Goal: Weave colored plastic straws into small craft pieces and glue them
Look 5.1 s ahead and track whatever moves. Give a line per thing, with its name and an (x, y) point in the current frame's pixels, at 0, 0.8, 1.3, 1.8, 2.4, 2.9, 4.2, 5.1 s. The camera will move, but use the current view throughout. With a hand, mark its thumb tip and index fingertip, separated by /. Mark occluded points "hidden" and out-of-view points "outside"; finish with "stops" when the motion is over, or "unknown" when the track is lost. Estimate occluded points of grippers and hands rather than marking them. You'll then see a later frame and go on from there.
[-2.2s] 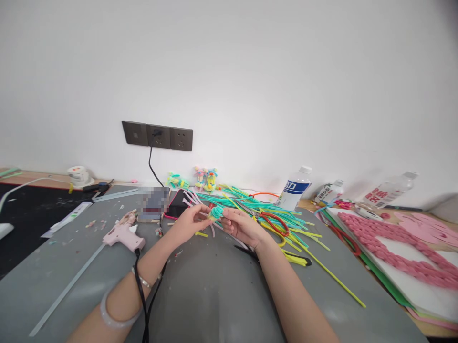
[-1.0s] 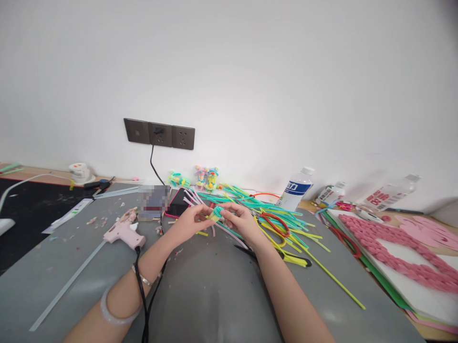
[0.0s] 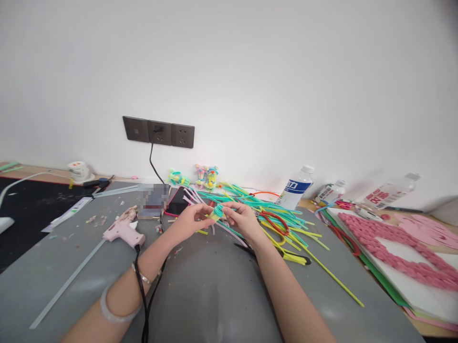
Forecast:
yellow and teal coiled cylinder: (215, 216) (210, 217) (217, 219) (226, 254) (223, 238) (219, 221) stops
left hand: (217, 222)/(215, 215) (218, 224)/(217, 216) (220, 223)/(220, 222) (225, 247)/(227, 237) (222, 240)/(226, 227) (220, 223)/(217, 206) (217, 219)/(217, 215) (218, 219)/(218, 215)

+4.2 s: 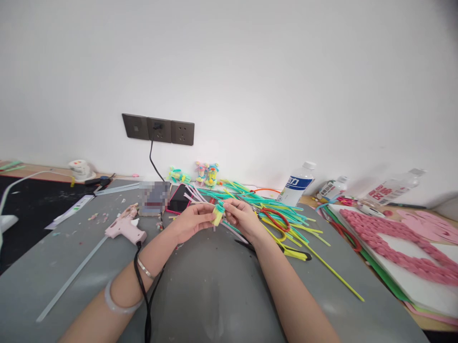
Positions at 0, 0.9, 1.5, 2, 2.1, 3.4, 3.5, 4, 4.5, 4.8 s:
teal pipe cleaner spiral: (220, 208) (220, 208) (221, 207) (229, 197) (230, 197) (220, 207) (220, 207) (219, 208) (219, 202) (219, 202)
left hand: (218, 215)/(218, 212) (218, 216)/(218, 212) (219, 216)/(218, 211) (216, 212)/(209, 209) (216, 212)/(209, 209) (219, 219)/(214, 214) (219, 219)/(214, 215) (219, 219)/(215, 216) (216, 211)/(216, 199) (218, 213)/(218, 208)
right hand: (224, 204)/(223, 207) (224, 204)/(223, 207) (224, 206)/(221, 209) (232, 196)/(230, 196) (233, 195)/(231, 195) (221, 205)/(219, 206) (221, 205)/(218, 206) (222, 206)/(218, 207) (226, 200)/(225, 198) (220, 204)/(220, 201)

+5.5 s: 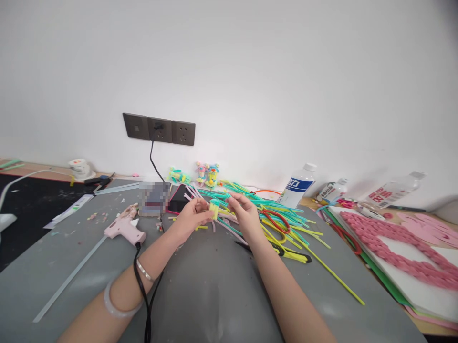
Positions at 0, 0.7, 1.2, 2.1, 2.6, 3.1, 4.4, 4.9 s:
yellow and teal coiled cylinder: (213, 212) (209, 205) (215, 214) (213, 219) (213, 216) (215, 218) (215, 222) (215, 223)
teal pipe cleaner spiral: (223, 201) (222, 201) (217, 203) (216, 208) (217, 206) (217, 207) (217, 210) (217, 211)
left hand: (217, 212)/(208, 208) (207, 206)/(208, 201) (217, 209)/(212, 207) (219, 214)/(213, 209) (216, 208)/(213, 205) (218, 211)/(215, 208) (222, 219)/(215, 203) (222, 220)/(217, 205)
right hand: (229, 198)/(227, 198) (229, 199)/(227, 201) (224, 203)/(220, 203) (221, 206)/(216, 207) (223, 204)/(219, 204) (222, 205)/(220, 208) (221, 209)/(221, 208) (220, 209)/(218, 209)

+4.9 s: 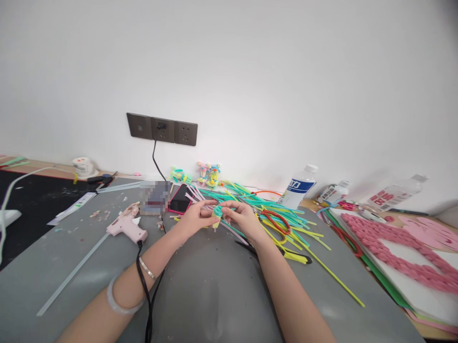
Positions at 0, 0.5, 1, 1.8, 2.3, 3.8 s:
yellow and teal coiled cylinder: (216, 222) (217, 221) (217, 222) (216, 231) stops
left hand: (223, 220)/(218, 204) (224, 219)/(217, 208) (223, 219)/(211, 213) (218, 209)/(217, 210) stops

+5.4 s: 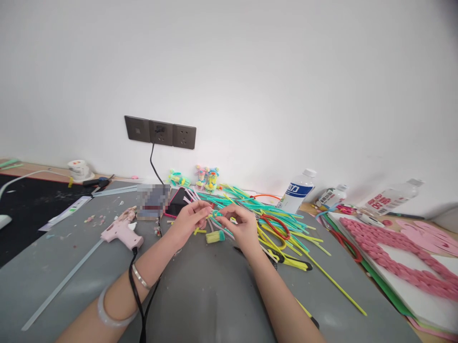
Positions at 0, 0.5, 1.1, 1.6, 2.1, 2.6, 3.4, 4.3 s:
teal pipe cleaner spiral: (216, 214) (217, 215) (216, 218) (214, 212) (209, 208) (214, 212) (217, 213) (222, 223)
left hand: (213, 208)/(211, 211) (215, 213)/(216, 217) (217, 216)/(215, 223) (213, 212)/(210, 219) (209, 207)/(203, 216) (213, 211)/(211, 216) (217, 214)/(217, 216) (224, 225)/(219, 227)
right hand: (217, 217)/(221, 217) (216, 217)/(220, 217) (214, 219)/(215, 220) (214, 217)/(215, 212) (215, 217)/(213, 220) (214, 215)/(213, 212) (217, 212)/(220, 214) (220, 209)/(222, 221)

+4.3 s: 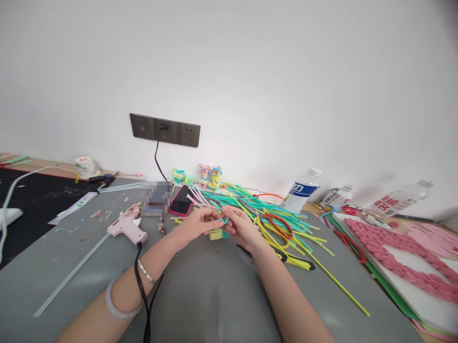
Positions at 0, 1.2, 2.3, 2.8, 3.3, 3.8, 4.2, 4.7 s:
teal pipe cleaner spiral: (225, 220) (223, 223) (220, 215) (226, 226) (227, 235) (223, 204) (219, 210) (222, 216)
left hand: (227, 222)/(222, 224) (226, 226)/(219, 227) (221, 215)/(220, 218) (227, 226)/(220, 231) (227, 239)/(221, 241) (215, 204)/(217, 208) (217, 208)/(216, 212) (220, 214)/(218, 220)
right hand: (224, 207)/(225, 219) (224, 215)/(225, 220) (223, 215)/(225, 221) (231, 214)/(229, 219) (228, 221)/(227, 226) (229, 206)/(231, 207) (224, 212)/(226, 213) (231, 207)/(226, 211)

